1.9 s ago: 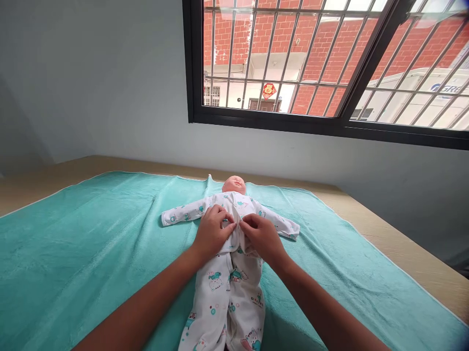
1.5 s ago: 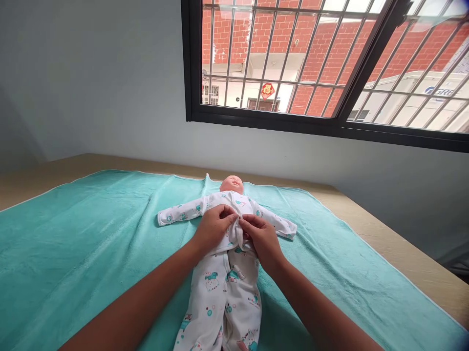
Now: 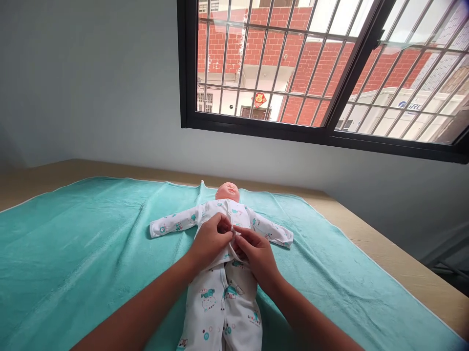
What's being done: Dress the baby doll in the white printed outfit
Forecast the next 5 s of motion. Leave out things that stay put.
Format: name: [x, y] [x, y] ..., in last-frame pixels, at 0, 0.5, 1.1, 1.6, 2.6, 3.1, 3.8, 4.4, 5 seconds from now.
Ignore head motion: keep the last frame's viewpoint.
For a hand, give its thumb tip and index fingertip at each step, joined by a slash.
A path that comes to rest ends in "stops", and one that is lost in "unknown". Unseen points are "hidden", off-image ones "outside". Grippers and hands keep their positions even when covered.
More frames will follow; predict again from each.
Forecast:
left hand: [231, 232]/[230, 230] [233, 232]/[227, 226] [233, 227]/[231, 219] [225, 231]/[234, 228] [231, 231]/[238, 214] [199, 216]/[200, 201] [200, 271]/[200, 258] [213, 297]/[197, 285] [210, 292]/[204, 279]
right hand: [235, 234]/[231, 229] [236, 232]/[232, 227] [237, 235]/[231, 229] [237, 240]/[230, 239] [240, 245]/[232, 242] [268, 237]/[264, 243] [256, 259]/[251, 253] [264, 276]/[271, 288] outside

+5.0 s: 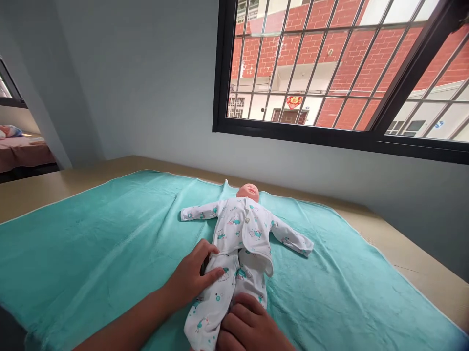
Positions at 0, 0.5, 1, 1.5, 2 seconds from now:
right hand: [215, 339]/[214, 342] [232, 346]/outside [271, 262]/[270, 261] [261, 281]/[258, 281] outside

